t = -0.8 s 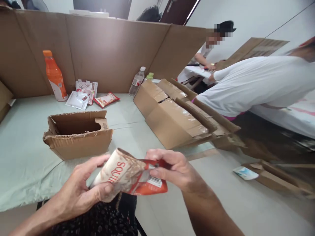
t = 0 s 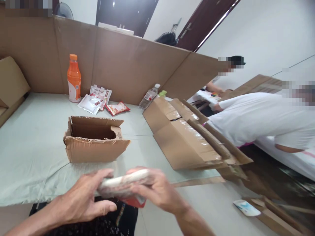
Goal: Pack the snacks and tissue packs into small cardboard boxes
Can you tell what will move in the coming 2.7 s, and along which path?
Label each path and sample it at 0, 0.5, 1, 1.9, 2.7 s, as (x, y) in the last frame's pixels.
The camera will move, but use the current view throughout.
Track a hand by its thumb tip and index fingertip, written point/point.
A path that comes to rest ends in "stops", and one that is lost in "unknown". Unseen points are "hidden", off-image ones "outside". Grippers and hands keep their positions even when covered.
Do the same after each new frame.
small taped cardboard box: (96, 140) (94, 143) (102, 145) (101, 138) (100, 140)
orange and beige Squirrels snack bag: (125, 187) (120, 117) (111, 126) (100, 137) (103, 140)
left hand: (110, 200)/(112, 176) (77, 143)/(84, 142) (82, 150)/(84, 152) (80, 149)/(97, 138) (86, 149)/(87, 150)
right hand: (132, 184)/(126, 177) (119, 115)/(117, 111) (89, 143)/(90, 149) (96, 107)/(96, 103) (97, 107)/(94, 104)

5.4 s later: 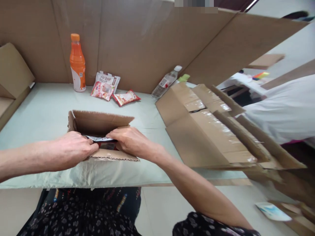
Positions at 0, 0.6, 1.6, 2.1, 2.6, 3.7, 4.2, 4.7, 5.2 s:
small taped cardboard box: (102, 136) (102, 143) (102, 143) (103, 143) (103, 142) (104, 137) (99, 132) (123, 123) (165, 95)
red snack bag: (126, 98) (126, 98) (160, 80) (93, 132) (93, 134) hidden hidden hidden hidden
left hand: (82, 152)/(88, 157) (84, 165)/(93, 156) (86, 166)/(100, 148) (86, 162)/(97, 151) (87, 163)/(100, 149) (82, 134)/(80, 118) (84, 131)/(86, 127) (103, 115)/(101, 105) (106, 139)/(109, 135)
right hand: (117, 141)/(108, 143) (116, 142)/(105, 142) (153, 88)/(150, 85) (105, 129)/(102, 130) (97, 134)/(95, 135) (123, 124)/(117, 129) (115, 150)/(110, 126) (134, 137)/(133, 121) (164, 100)/(172, 93)

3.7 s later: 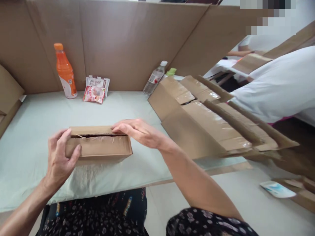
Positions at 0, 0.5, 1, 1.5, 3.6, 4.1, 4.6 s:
small taped cardboard box: (98, 144) (93, 140) (113, 127) (152, 94) (153, 100) stops
small plain cardboard box: (10, 90) hidden hidden hidden (91, 137) stops
left hand: (76, 144)/(71, 129) (77, 140)/(80, 135) (95, 122)/(93, 111) (104, 144)/(106, 139) (57, 149)/(65, 146) (60, 152)/(53, 138) (60, 151)/(51, 136)
right hand: (115, 128)/(111, 134) (113, 155)/(104, 132) (130, 139)/(127, 123) (155, 98)/(162, 90) (119, 131)/(114, 129) unknown

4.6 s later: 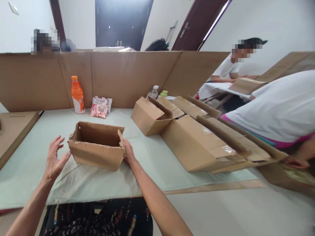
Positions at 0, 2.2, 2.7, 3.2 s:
small plain cardboard box: (97, 146) (99, 138) stops
pink and white snack packet: (99, 111) (99, 111) (98, 111) (102, 119)
left hand: (70, 150)/(65, 138) (87, 146)/(90, 145) unknown

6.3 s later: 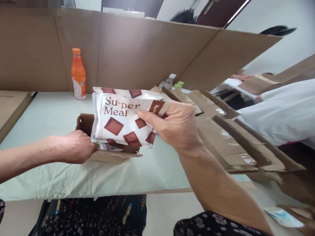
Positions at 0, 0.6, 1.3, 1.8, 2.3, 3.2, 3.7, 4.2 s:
small plain cardboard box: (107, 143) (107, 146) (105, 140) (104, 136) (110, 136) (108, 139) (106, 136) (159, 148)
pink and white snack packet: (110, 148) (112, 143) (109, 143) (106, 142) hidden hidden hidden hidden
white Super Meal packets: (128, 118) (98, 125) (91, 128) (95, 132) (105, 134) hidden hidden hidden
right hand: (137, 112)/(142, 120) (109, 124)/(108, 129) (113, 129)/(105, 134) (111, 136)/(108, 132) (118, 130)/(117, 126) (126, 141)/(125, 124) (121, 153)/(117, 134) (171, 162)/(176, 150)

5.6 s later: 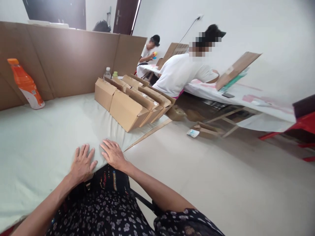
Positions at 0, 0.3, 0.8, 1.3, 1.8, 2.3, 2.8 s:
left hand: (94, 160)/(94, 150) (99, 171)/(98, 157) (99, 172)/(97, 159) (96, 170)/(96, 158) stops
right hand: (102, 152)/(99, 145) (107, 156)/(102, 150) stops

